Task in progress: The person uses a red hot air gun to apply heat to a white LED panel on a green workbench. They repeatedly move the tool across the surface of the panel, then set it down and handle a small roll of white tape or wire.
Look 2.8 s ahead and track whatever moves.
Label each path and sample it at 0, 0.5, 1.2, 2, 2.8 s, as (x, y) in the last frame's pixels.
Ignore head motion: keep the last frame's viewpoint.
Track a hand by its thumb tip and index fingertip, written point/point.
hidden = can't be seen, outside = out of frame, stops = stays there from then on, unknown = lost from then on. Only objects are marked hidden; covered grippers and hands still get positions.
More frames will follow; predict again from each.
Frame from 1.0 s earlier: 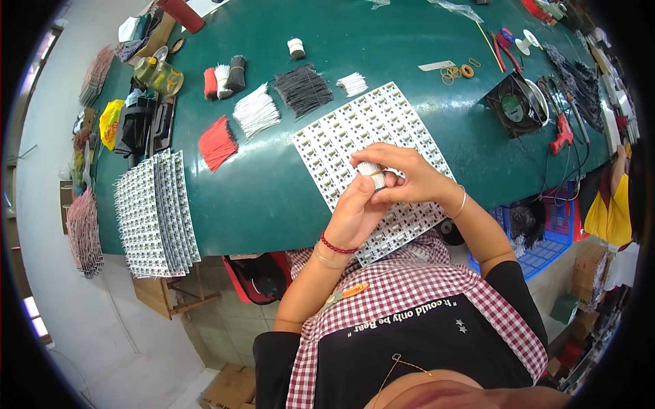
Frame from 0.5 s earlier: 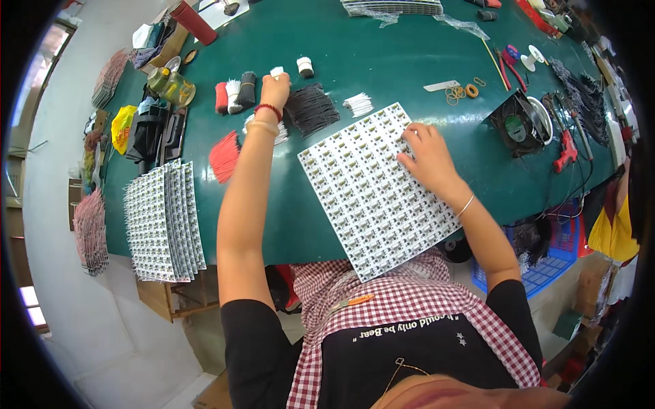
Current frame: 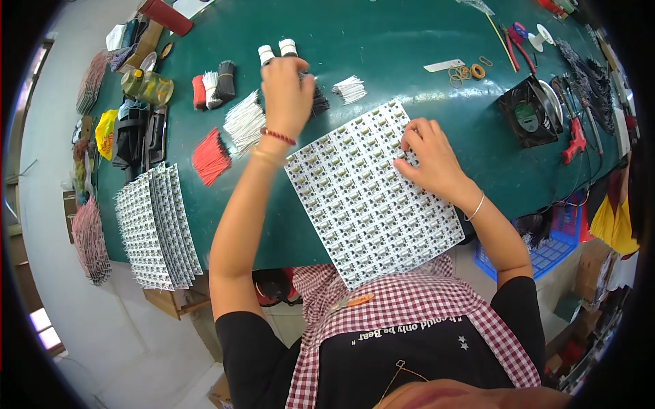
few short white wires: hidden hidden hidden (364, 182) (367, 213)
left hand: (310, 78)/(303, 68) (353, 101)/(348, 96) (343, 94)/(341, 90) (358, 187)/(366, 185) (369, 215)/(371, 210)
right hand: (402, 161)/(411, 150) (400, 161)/(410, 150) (400, 161)/(408, 150) (376, 195)/(384, 180) (373, 220)/(380, 212)

